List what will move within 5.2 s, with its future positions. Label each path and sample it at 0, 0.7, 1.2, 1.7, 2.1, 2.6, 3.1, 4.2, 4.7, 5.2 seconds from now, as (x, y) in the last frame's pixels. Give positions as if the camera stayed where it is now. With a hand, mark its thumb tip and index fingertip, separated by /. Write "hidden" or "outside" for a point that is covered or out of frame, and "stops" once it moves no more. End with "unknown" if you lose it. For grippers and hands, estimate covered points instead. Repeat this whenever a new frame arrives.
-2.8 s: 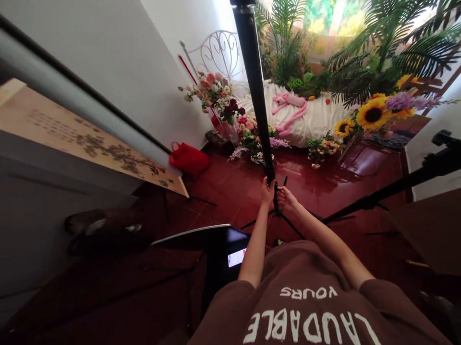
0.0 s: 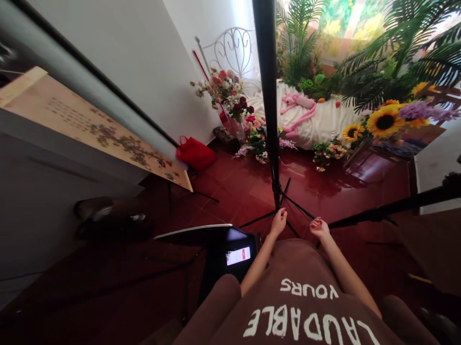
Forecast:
black light stand: (385, 210) (385, 210) (428, 192) (432, 188) (432, 188) (430, 189) (448, 191) (421, 193) (418, 193) (413, 193)
left hand: (286, 211)/(286, 208) (375, 210)/(377, 204) (394, 210)/(395, 205) (394, 209)/(394, 205) (395, 209)/(395, 205) (396, 210)/(395, 206) (396, 209)/(396, 205) (386, 218)/(383, 206) (390, 219)/(384, 207) (389, 219)/(384, 207)
right hand: (316, 220)/(320, 219) (392, 224)/(390, 235) (393, 218)/(394, 227) (399, 221)/(395, 228) (395, 222)/(393, 222) (390, 225)/(391, 229) (455, 176)/outside (391, 214)/(405, 206) (400, 221)/(400, 216) (394, 214)/(401, 219)

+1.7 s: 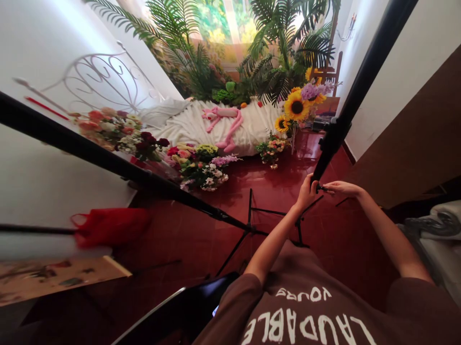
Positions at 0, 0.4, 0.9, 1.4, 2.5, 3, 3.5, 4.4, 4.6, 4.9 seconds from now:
black light stand: (328, 151) (328, 151) (327, 153) (328, 152) (324, 158) (324, 159) (323, 160) (318, 173) stops
black light stand: (151, 181) (151, 181) (151, 181) (151, 181) (151, 181) (151, 181) (151, 181) (151, 181) (155, 183) (161, 186)
left hand: (316, 180)/(317, 176) (316, 180)/(317, 176) (317, 181)/(318, 177) (317, 180)/(318, 175) (318, 188)/(314, 180) (321, 188)/(314, 180) (320, 189)/(314, 180) (206, 215)/(208, 209) unknown
right hand: (324, 187)/(326, 193) (323, 189)/(324, 189) (322, 193)/(324, 196) (321, 142)/(335, 126) (316, 185)/(322, 173) (325, 187)/(325, 182) (323, 181)/(329, 183) (279, 213)/(285, 212) (255, 219)/(261, 217) (223, 219)/(229, 226)

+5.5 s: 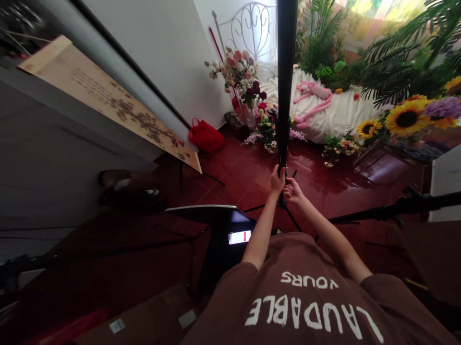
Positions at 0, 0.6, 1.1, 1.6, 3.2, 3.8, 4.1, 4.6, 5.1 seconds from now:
black light stand: (407, 205) (407, 205) (407, 205) (407, 205) (407, 205) (407, 205) (416, 198) (416, 195) (417, 193)
left hand: (283, 167)/(286, 167) (284, 168)/(285, 168) (286, 170)/(285, 167) (286, 169)/(284, 165) (285, 191)/(284, 187) (352, 215)/(354, 210) (389, 214)/(391, 205) (391, 215)/(390, 207) (394, 213)/(393, 206)
right hand: (285, 178)/(293, 187) (285, 173)/(290, 161) (275, 122)/(280, 109) (275, 153)/(280, 147) (304, 201)/(305, 197) (383, 232)/(381, 235) (400, 221)/(398, 226) (393, 223)/(400, 225) (397, 228)/(400, 229)

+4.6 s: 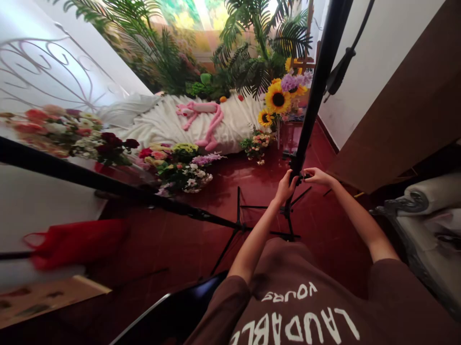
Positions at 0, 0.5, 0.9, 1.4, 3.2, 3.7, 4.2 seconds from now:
black light stand: (301, 151) (301, 149) (301, 141) (300, 143) (304, 177) stops
black light stand: (137, 196) (137, 196) (137, 196) (137, 196) (112, 190) (122, 205) (127, 211)
left hand: (297, 178)/(295, 171) (297, 175)/(295, 170) (302, 156)/(300, 149) (302, 156)/(302, 149) unknown
right hand: (302, 181)/(307, 179) (306, 183)/(308, 182) (305, 179)/(312, 178) (303, 174)/(306, 175) (201, 218)/(205, 220) (195, 220)/(208, 223) (195, 220)/(208, 223)

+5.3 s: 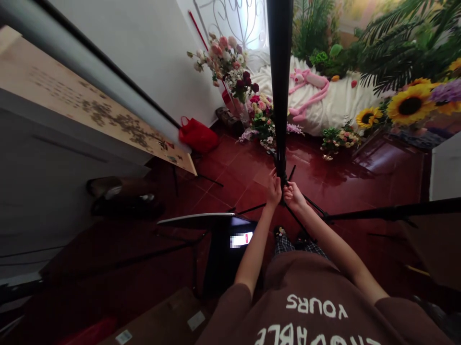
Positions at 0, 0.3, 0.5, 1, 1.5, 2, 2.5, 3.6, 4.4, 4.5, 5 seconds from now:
black light stand: (396, 212) (396, 212) (396, 212) (396, 212) (396, 212) (396, 212) (396, 212) (396, 212) (419, 192) (422, 190) (418, 189)
right hand: (288, 182)/(290, 187) (285, 182)/(291, 187) (287, 189)/(291, 188) (272, 166)/(279, 160) (266, 134)/(274, 129) (281, 170)/(287, 161) (290, 179)/(287, 190) (314, 196)/(318, 196) (421, 230)/(412, 234) (421, 226)/(413, 232) (415, 222)/(411, 229)

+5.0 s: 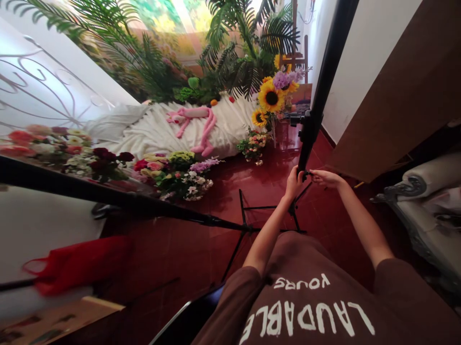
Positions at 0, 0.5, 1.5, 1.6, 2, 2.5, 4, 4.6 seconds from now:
black light stand: (306, 146) (307, 142) (308, 146) (308, 147) (307, 147) (306, 149) (299, 165) (299, 165)
black light stand: (137, 204) (137, 204) (137, 204) (137, 204) (137, 204) (137, 204) (127, 198) (130, 195)
left hand: (302, 171)/(303, 168) (302, 170)/(303, 168) (303, 173)/(300, 167) (303, 174)/(300, 167) (303, 174)/(300, 168) (302, 174)/(299, 167) (192, 220)/(202, 213) (194, 219)/(203, 213)
right hand: (309, 172)/(312, 177) (310, 174)/(313, 176) (293, 155)/(300, 146) (294, 156)/(300, 147) (316, 173)/(313, 170) (312, 168)/(311, 166) (219, 218)/(223, 226) (210, 221)/(222, 222)

